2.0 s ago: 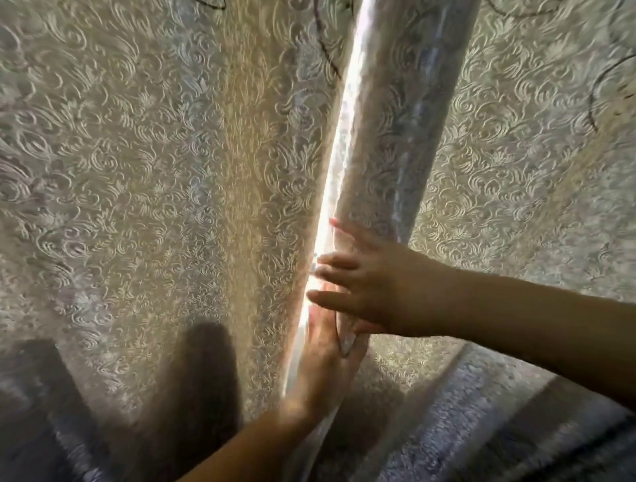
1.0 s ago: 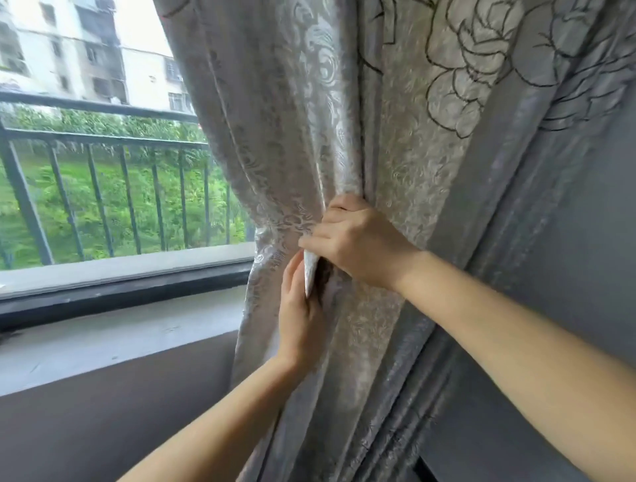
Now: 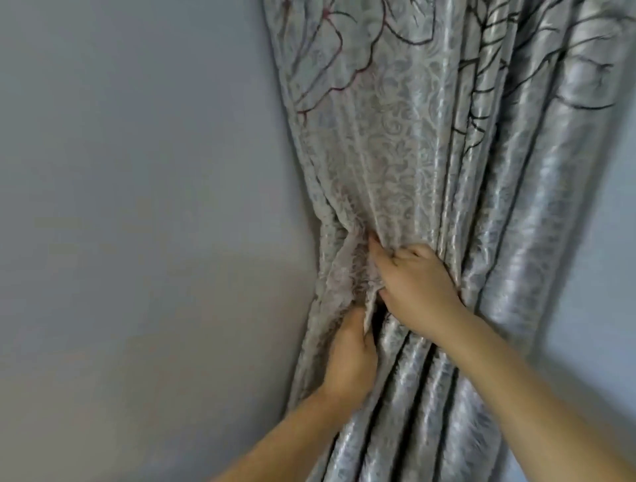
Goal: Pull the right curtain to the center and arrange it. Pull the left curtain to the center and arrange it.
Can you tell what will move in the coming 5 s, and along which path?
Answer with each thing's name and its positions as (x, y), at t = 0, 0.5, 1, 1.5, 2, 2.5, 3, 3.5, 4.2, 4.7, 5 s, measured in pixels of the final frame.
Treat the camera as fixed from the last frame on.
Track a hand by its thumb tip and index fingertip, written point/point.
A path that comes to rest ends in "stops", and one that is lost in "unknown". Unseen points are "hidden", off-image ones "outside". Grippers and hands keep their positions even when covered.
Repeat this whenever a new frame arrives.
silver floral curtain: (427, 209) (417, 234) (312, 278) hidden hidden hidden hidden hidden hidden hidden hidden
left hand: (364, 326)/(382, 302) (368, 349)/(372, 312) outside/(308, 435) unknown
right hand: (393, 295)/(377, 237) (404, 317)/(381, 260) outside/(135, 459) outside unknown

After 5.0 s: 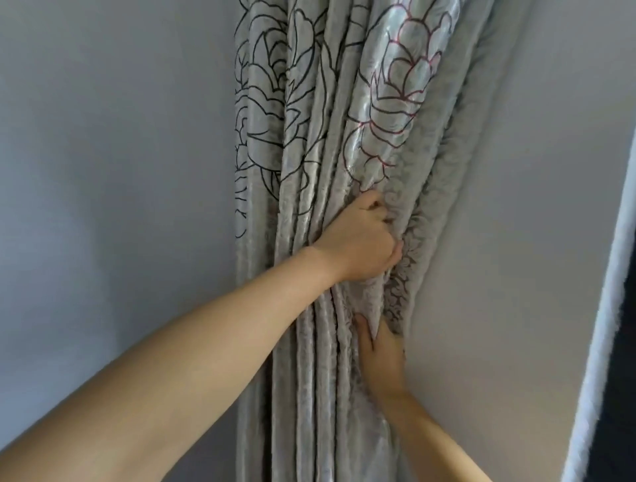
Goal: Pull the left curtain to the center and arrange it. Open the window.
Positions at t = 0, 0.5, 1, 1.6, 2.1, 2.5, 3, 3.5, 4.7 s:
silver floral curtain: (333, 219) (241, 207) (230, 248) (332, 353) outside outside outside hidden hidden
left hand: (396, 236)/(369, 246) (296, 225)/(277, 234) (311, 253)/(303, 263) outside/(348, 480) outside unknown
right hand: (358, 312)/(358, 307) (277, 277)/(282, 278) (297, 324)/(307, 299) outside unknown

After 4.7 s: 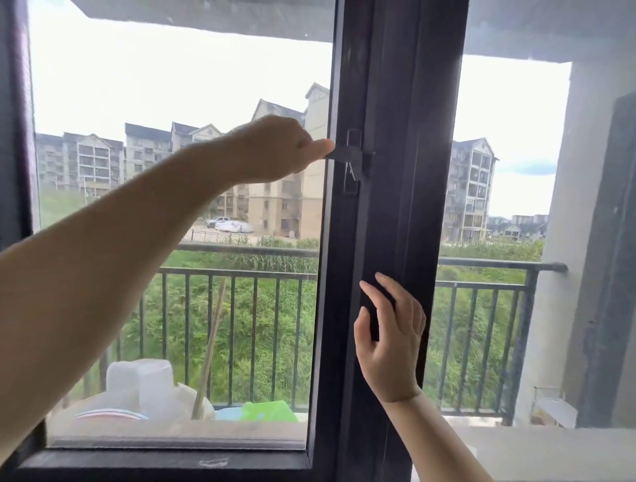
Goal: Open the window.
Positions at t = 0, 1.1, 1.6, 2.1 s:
dark-framed casement window: (189, 219) (203, 225) (199, 220) (191, 214)
left hand: (328, 134)/(292, 167) (239, 222)/(238, 179) (250, 220)/(248, 187) (244, 218)/(243, 192)
right hand: (366, 305)/(364, 282) (254, 282)/(272, 250) (254, 256)/(262, 233) (245, 249)/(249, 231)

